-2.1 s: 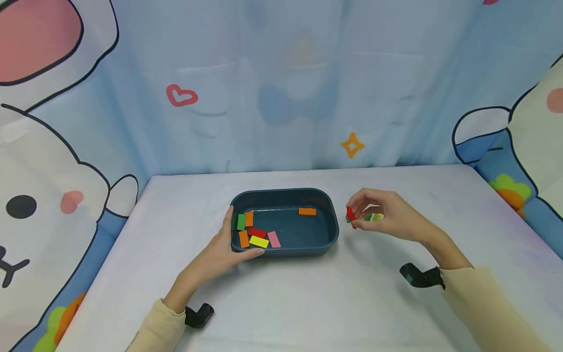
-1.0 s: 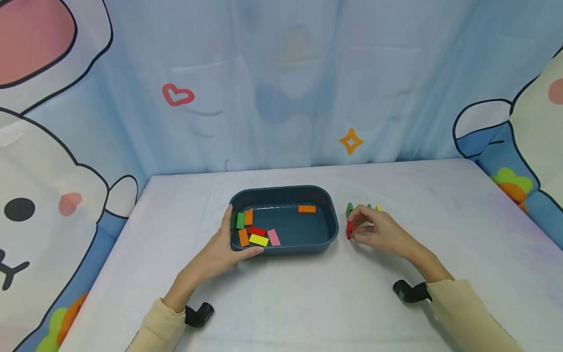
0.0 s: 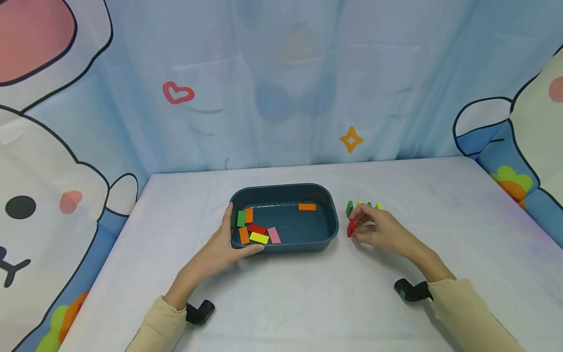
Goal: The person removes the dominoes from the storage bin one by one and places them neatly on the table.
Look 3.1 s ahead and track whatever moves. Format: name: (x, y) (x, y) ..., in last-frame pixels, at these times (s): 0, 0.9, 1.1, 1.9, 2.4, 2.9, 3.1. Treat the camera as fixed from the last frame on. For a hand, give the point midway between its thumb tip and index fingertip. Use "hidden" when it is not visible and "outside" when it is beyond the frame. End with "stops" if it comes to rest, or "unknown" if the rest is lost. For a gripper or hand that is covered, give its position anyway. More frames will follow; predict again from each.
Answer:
red domino: (258, 229) (258, 229) (258, 229) (258, 229) (253, 228) (252, 223) (260, 210)
right hand: (365, 227) (332, 199) (300, 198) (268, 227) (271, 228) (269, 225) (275, 213)

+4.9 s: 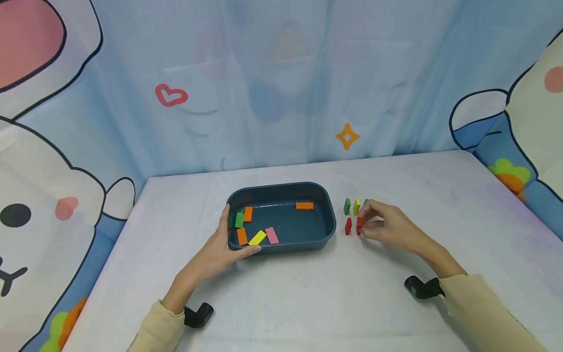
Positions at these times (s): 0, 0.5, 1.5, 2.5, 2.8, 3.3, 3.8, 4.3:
orange domino: (304, 205) (304, 205) (304, 205) (304, 205) (306, 209) (309, 214) (306, 216) (293, 201)
right hand: (373, 224) (373, 225) (388, 228) (305, 202) (310, 206) (313, 210) (309, 212) (311, 204)

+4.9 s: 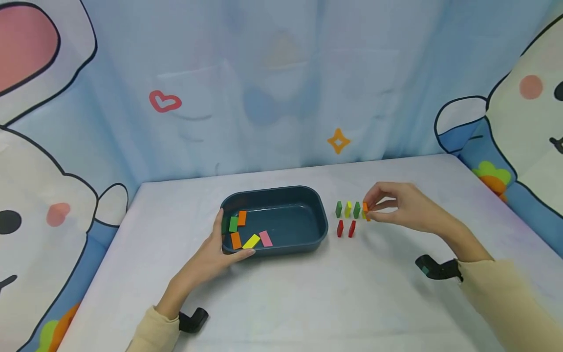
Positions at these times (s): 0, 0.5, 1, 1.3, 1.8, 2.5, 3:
orange domino: (366, 211) (362, 228) stops
right hand: (379, 211) (376, 225) (375, 226) (375, 226) (375, 226) (383, 227) (365, 218)

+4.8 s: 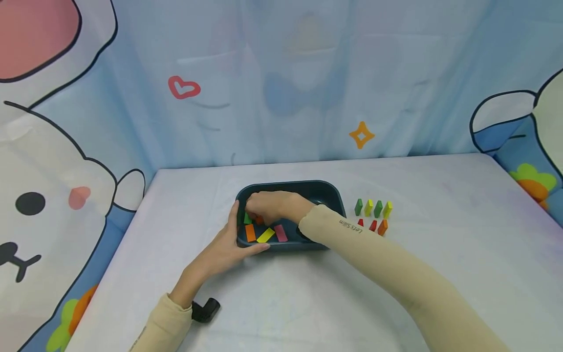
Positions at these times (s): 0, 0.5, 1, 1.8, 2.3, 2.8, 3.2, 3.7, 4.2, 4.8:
orange domino: (259, 219) (263, 204) (335, 203) (397, 227) stops
right hand: (277, 222) (280, 209) (352, 208) (411, 227) (406, 227) (407, 227) (412, 228) (415, 217) (316, 200) (276, 224)

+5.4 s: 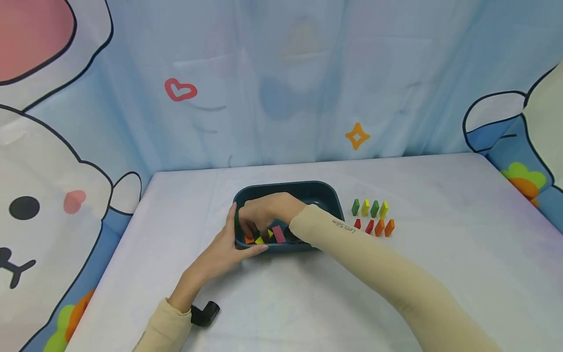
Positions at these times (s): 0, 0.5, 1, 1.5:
yellow domino: (263, 238) (263, 235) (268, 227) (282, 203)
right hand: (274, 240) (274, 235) (280, 228) (298, 206)

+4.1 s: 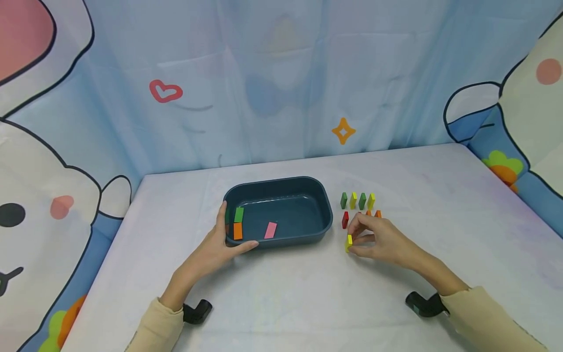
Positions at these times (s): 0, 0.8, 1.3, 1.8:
right hand: (363, 242) (369, 242) (356, 227) (305, 210)

